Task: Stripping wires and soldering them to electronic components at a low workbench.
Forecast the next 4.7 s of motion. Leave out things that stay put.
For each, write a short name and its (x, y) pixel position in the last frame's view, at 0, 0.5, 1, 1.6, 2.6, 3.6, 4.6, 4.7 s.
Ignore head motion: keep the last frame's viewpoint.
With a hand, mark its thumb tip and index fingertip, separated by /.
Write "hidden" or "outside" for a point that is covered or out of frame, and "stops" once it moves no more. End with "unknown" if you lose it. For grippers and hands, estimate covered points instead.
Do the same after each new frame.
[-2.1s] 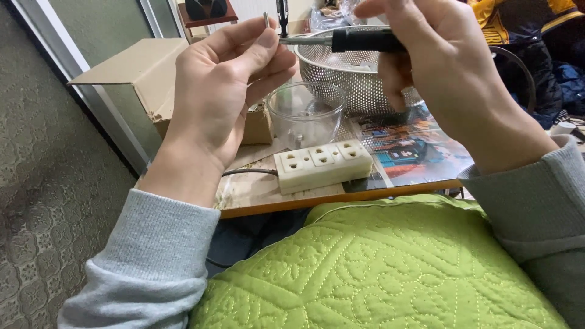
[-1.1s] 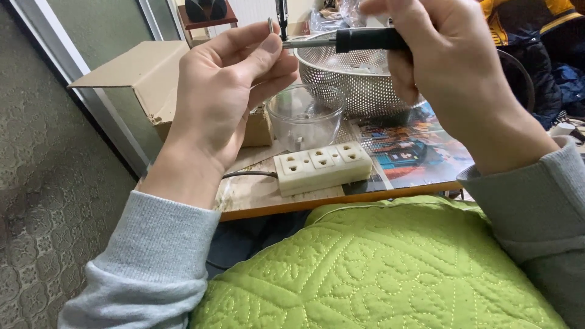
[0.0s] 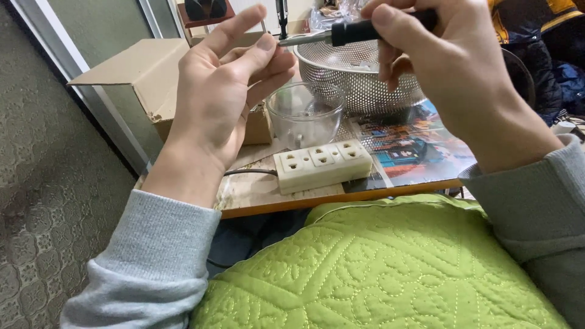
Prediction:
black-handled screwdriver: (356, 32) (445, 89) (368, 136) (377, 145) stops
small metal plug pin: (270, 33) (257, 31) (257, 29) (254, 27) hidden hidden hidden hidden
black two-wire electrical cable: (531, 87) (531, 87) (531, 87) (531, 87) (504, 126) (338, 48) (313, 97) (326, 117)
left hand: (267, 43)/(261, 9) (263, 41)/(258, 22) (263, 41)/(259, 19) (256, 37)/(256, 15) (260, 39)/(265, 24) (305, 54)/(314, 43) (272, 30)/(283, 21) (286, 37)/(293, 28)
right hand: (380, 15)/(367, 15) (481, 66)/(467, 73) (403, 151)/(398, 131) (507, 30)/(511, 28) (515, 8)/(504, 16) (347, 65)/(325, 75) (327, 126)/(312, 140) (328, 92)/(335, 118)

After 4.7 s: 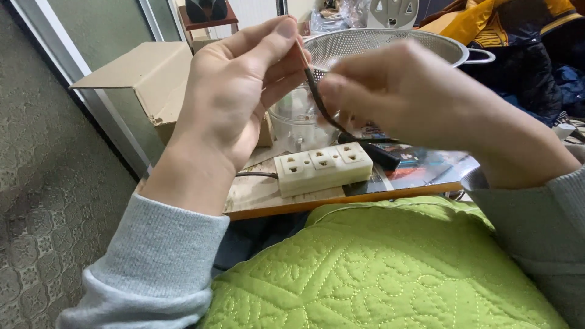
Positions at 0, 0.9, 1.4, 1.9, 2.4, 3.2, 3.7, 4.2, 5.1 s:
black two-wire electrical cable: (325, 114) (343, 124) (344, 130) (346, 112) (345, 107) (318, 103) (310, 119) (306, 138) (302, 142)
left hand: (286, 36)/(293, 27) (317, 50)/(320, 37) (319, 58)/(321, 52) (273, 40)/(281, 36) (190, 26)/(195, 17) (291, 84)/(299, 79) (296, 87)/(294, 87) (298, 95)/(297, 90) (295, 104)/(295, 98)
right hand: (328, 91)/(334, 117) (331, 63)/(321, 51) (333, 69)/(330, 51) (331, 67)/(317, 22) (328, 66)/(313, 29) (313, 66)/(322, 47) (318, 73)/(316, 68) (317, 84)/(317, 81) (319, 89)/(320, 99)

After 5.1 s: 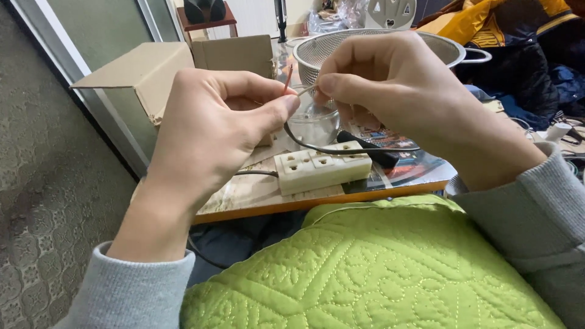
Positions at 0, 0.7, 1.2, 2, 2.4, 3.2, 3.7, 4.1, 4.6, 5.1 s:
right hand: (321, 90)/(322, 99) (323, 89)/(321, 75) (316, 93)/(319, 90) (318, 87)/(323, 110) (324, 84)/(325, 108) (322, 76)/(325, 100) (335, 75)/(329, 68) (318, 89)/(315, 87) (320, 95)/(314, 82) (323, 89)/(320, 84)

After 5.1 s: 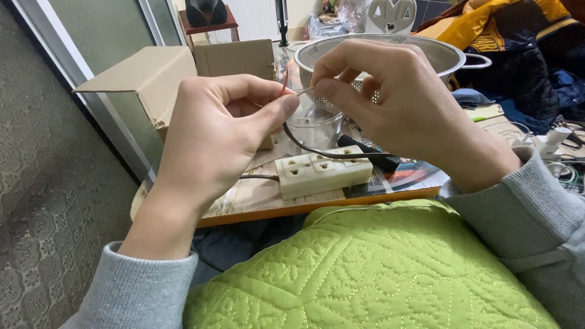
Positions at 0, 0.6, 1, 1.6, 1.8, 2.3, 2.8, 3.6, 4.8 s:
black two-wire electrical cable: (305, 149) (305, 149) (306, 149) (306, 149) (305, 150) (305, 150) (305, 149) (310, 147) (342, 132)
right hand: (322, 90)/(319, 86) (319, 92)/(314, 80) (317, 94)/(317, 91) (317, 94)/(321, 91) (317, 95)/(321, 95) (319, 98)/(318, 95) (323, 91)/(318, 92) (312, 110)/(311, 109) (310, 106)/(306, 105)

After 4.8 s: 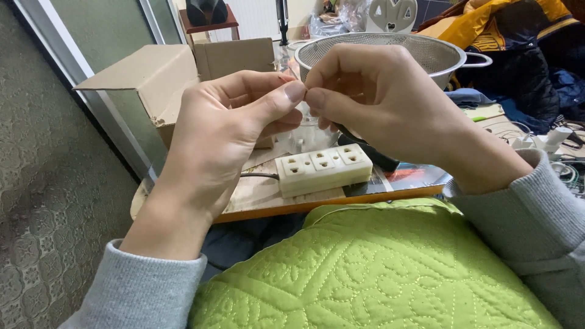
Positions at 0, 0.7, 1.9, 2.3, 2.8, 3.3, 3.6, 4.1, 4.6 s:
black two-wire electrical cable: (343, 131) (308, 91) (307, 88) (306, 90) (306, 90) (306, 89) (305, 91) (305, 91) (308, 84)
left hand: (296, 95)/(297, 87) (290, 82)/(303, 92) (285, 91)/(287, 85) (284, 94)/(284, 88) (283, 92)/(285, 86) (265, 85)/(276, 75) (256, 76)/(258, 51) (274, 17)/(281, 10) (267, 57)/(267, 42)
right hand: (311, 104)/(308, 103) (315, 94)/(311, 85) (321, 90)/(314, 79) (320, 90)/(314, 79) (320, 91)/(313, 82) (320, 91)/(315, 83) (318, 93)/(313, 85) (315, 94)/(310, 85) (316, 87)/(315, 87)

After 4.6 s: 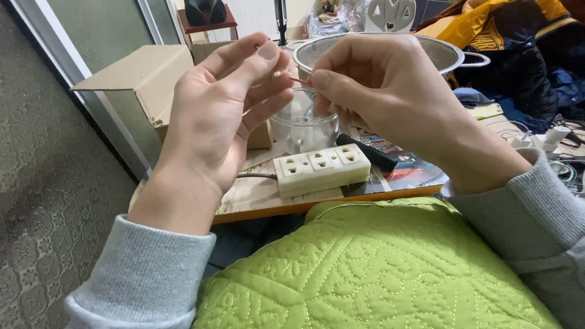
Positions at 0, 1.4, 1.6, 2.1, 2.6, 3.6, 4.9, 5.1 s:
small metal plug pin: (259, 47) (285, 57) (287, 59) (291, 63) (284, 57) (265, 28) (271, 29) (271, 30)
black two-wire electrical cable: (306, 82) (309, 88) (309, 88) (309, 91) (309, 74) (292, 63) (342, 117) (342, 117)
left hand: (265, 55)/(266, 40) (268, 58)/(275, 51) (268, 60)/(278, 52) (274, 64)/(285, 58) (292, 68)/(292, 44) (266, 49)/(278, 36) (269, 52)/(284, 35) (269, 53)/(285, 36)

